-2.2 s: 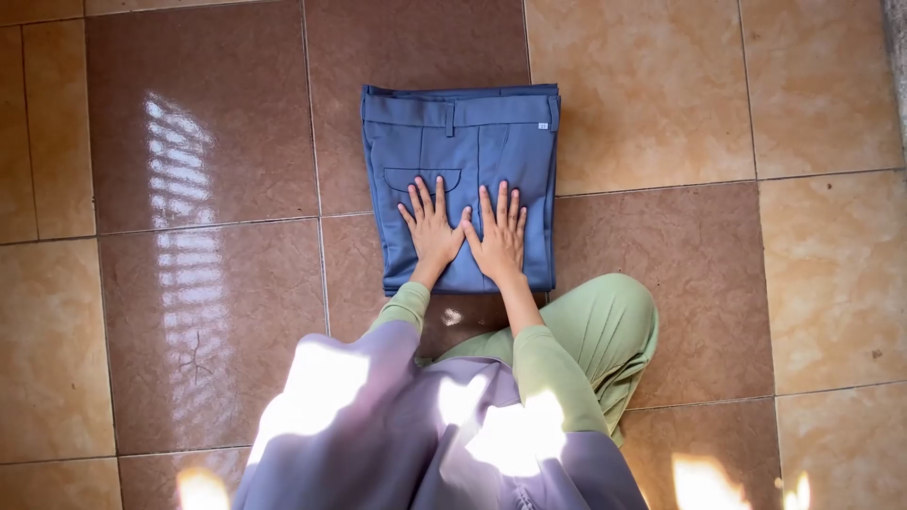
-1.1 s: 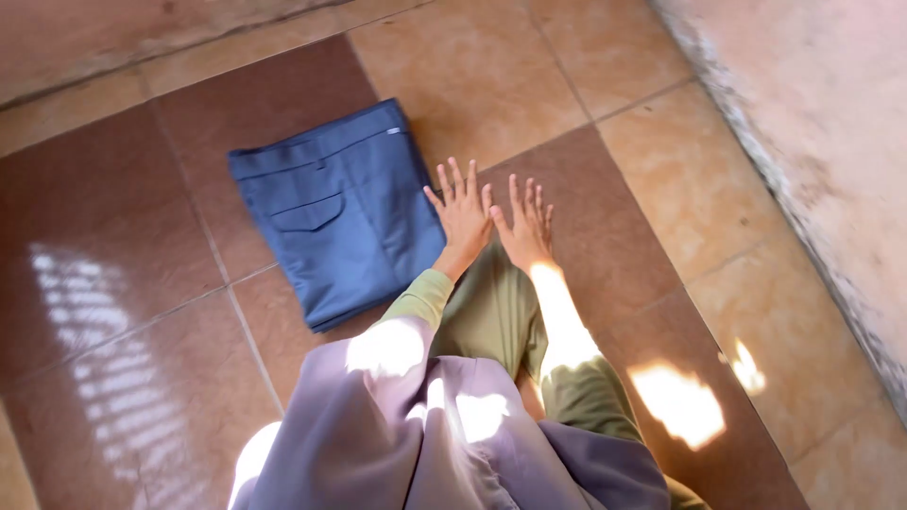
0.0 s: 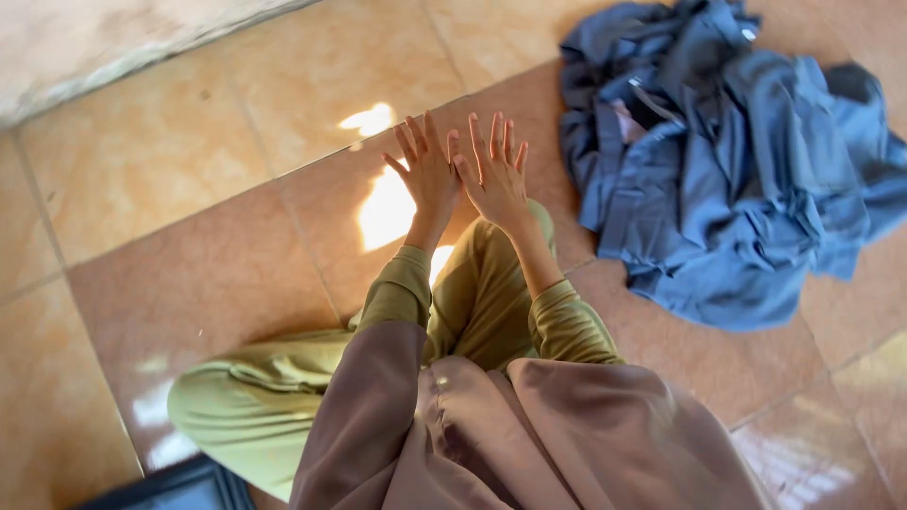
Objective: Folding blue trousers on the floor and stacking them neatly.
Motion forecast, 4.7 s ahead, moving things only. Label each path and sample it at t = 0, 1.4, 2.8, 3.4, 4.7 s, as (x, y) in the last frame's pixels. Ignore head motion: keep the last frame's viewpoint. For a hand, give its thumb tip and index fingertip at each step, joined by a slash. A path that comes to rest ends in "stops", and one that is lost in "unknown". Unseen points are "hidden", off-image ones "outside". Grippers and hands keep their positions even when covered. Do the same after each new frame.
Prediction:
blue trousers: (673, 142) (686, 171) (352, 150) (275, 227) (315, 238)
left hand: (455, 135)/(428, 115) (687, 196)/(635, 196) (260, 255)/(246, 233) (248, 280)/(224, 275) (371, 304)/(363, 296)
right hand: (455, 159)/(473, 116) (646, 224)/(639, 236) (428, 84)/(407, 95) (357, 171)/(365, 162) (353, 266)/(343, 262)

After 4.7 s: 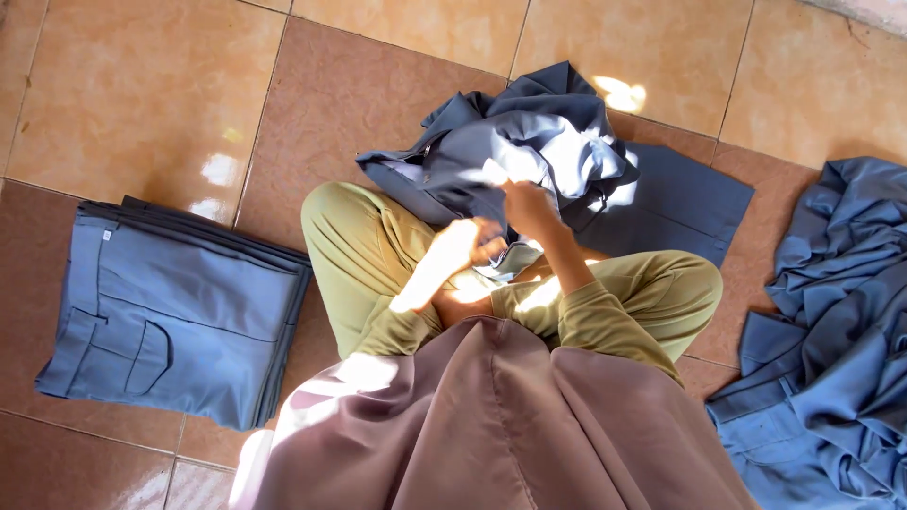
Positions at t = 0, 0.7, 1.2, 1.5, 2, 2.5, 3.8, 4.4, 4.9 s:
blue trousers: (517, 156) (528, 174) (532, 157) (533, 154) (501, 156) (481, 176) (464, 158) (461, 137) (640, 57)
left hand: (505, 243)/(498, 230) (434, 182)/(428, 122) (515, 227)/(505, 148) (487, 173)/(503, 114) (401, 151)/(461, 155) (382, 167)/(419, 171) (331, 37)/(350, 20) (338, 19)/outside outside
right hand: (508, 199)/(500, 189) (592, 205)/(573, 183) (520, 161)/(515, 139) (513, 167)/(532, 125) (576, 166)/(560, 150) (518, 182)/(472, 146) (545, 237)/(511, 171) (534, 234)/(525, 219) (861, 41)/(862, 31)

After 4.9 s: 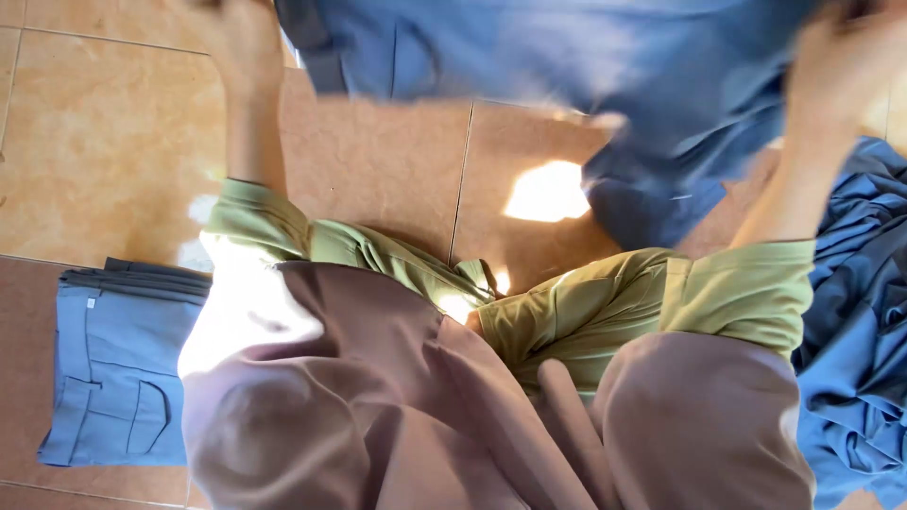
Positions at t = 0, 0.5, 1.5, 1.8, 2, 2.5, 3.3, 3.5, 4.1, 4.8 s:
blue trousers: (581, 64) (481, 106) (460, 120) (439, 122) (442, 120) (437, 125) (426, 131) (427, 131) (426, 132) (398, 129)
left hand: outside/(224, 16) (242, 142)/(245, 132) (339, 152)/(330, 129) (311, 163)/(299, 142) (328, 175)/(312, 150) (430, 195)/(428, 175) (407, 190)/(406, 189) (384, 179)/(383, 172) (379, 184)/(363, 154) (331, 176)/(330, 159)
right hand: (795, 23)/(795, 13) (551, 190)/(550, 167) (579, 207)/(596, 184) (577, 202)/(593, 167) (589, 185)/(597, 152) (653, 127)/(650, 124) (632, 189)/(654, 200) (621, 189)/(636, 191) (619, 189)/(633, 191) (602, 176)/(615, 174)

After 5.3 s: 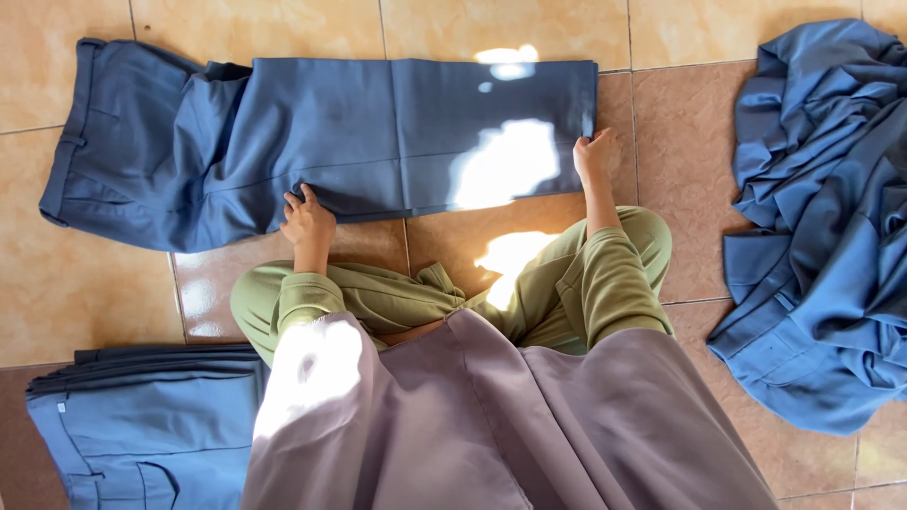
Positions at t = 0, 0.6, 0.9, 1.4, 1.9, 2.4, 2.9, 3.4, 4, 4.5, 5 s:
blue trousers: (333, 142) (339, 145) (358, 146) (365, 148) (381, 143) (352, 145) (337, 147) (305, 145) (328, 151) (378, 150) (360, 151)
left hand: (313, 212)/(303, 187) (402, 219)/(368, 172) (427, 218)/(401, 179) (439, 217)/(436, 217) (461, 219)/(463, 215) (475, 206)/(470, 200) (490, 136)/(472, 135) (356, 140)/(352, 132) (399, 191)/(376, 172) (434, 186)/(425, 158) (375, 187)/(368, 165)
right hand: (583, 140)/(595, 137) (589, 127)/(602, 120) (631, 114)/(636, 103) (635, 121)/(646, 104) (687, 115)/(672, 98) (556, 124)/(564, 109) (485, 156)/(488, 131) (517, 137)/(535, 137) (540, 159)/(538, 150) (583, 139)/(593, 138) (552, 143)/(566, 131)

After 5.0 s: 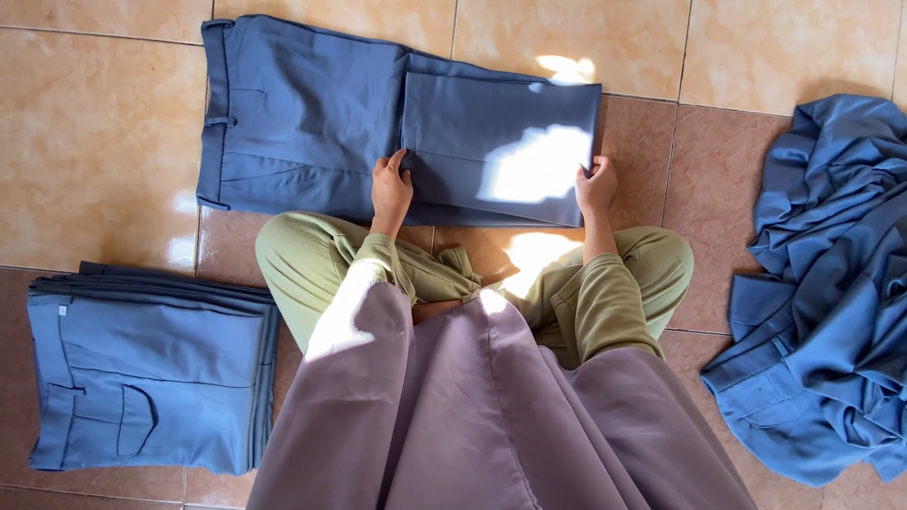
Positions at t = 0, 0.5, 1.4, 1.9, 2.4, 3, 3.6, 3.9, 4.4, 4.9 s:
blue trousers: (397, 135) (416, 136) (533, 160) (502, 152) (464, 152) (440, 148) (464, 149) (499, 148) stops
left hand: (404, 172)/(403, 150) (425, 180)/(423, 156) (550, 214)/(539, 208) (545, 190)/(528, 195) (485, 133)/(483, 129) (340, 137)/(349, 139) (372, 148)/(365, 143) (407, 154)/(394, 147) (466, 170)/(457, 132) (458, 169)/(437, 136)
right hand: (579, 166)/(596, 158) (609, 144)/(608, 133) (716, 154)/(688, 128) (637, 144)/(616, 129) (484, 164)/(494, 122) (535, 170)/(557, 150) (559, 152)/(560, 149) (585, 155)/(597, 149) (489, 157)/(497, 126) (559, 156)/(576, 126)

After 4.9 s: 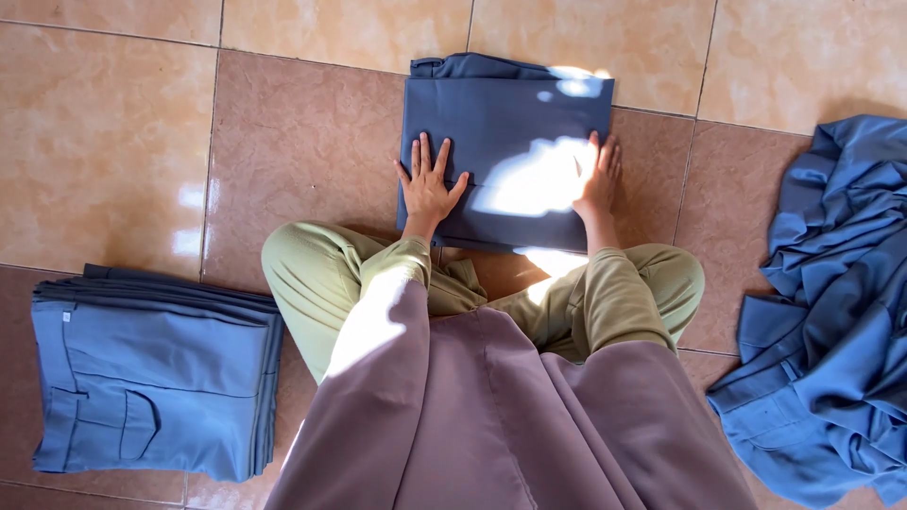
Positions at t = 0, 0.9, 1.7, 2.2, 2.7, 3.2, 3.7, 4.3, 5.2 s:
blue trousers: (506, 156) (669, 98) (505, 149) (505, 152) (508, 155) (525, 150) (522, 157) (503, 133) (32, 344)
left hand: (468, 174)/(447, 139) (444, 168)/(429, 150) (470, 168)/(461, 137) (488, 191)/(478, 154) (438, 153)/(417, 140) (449, 141)/(431, 130) (462, 159)/(450, 165) (423, 106)/(427, 117) outside
right hand: (571, 163)/(590, 133) (637, 33)/(650, 12) (485, 245)/(471, 220) (523, 183)/(539, 150) (577, 171)/(601, 157) (607, 168)/(615, 165) (575, 175)/(578, 180) (585, 106)/(592, 105) (16, 226)/(32, 199)

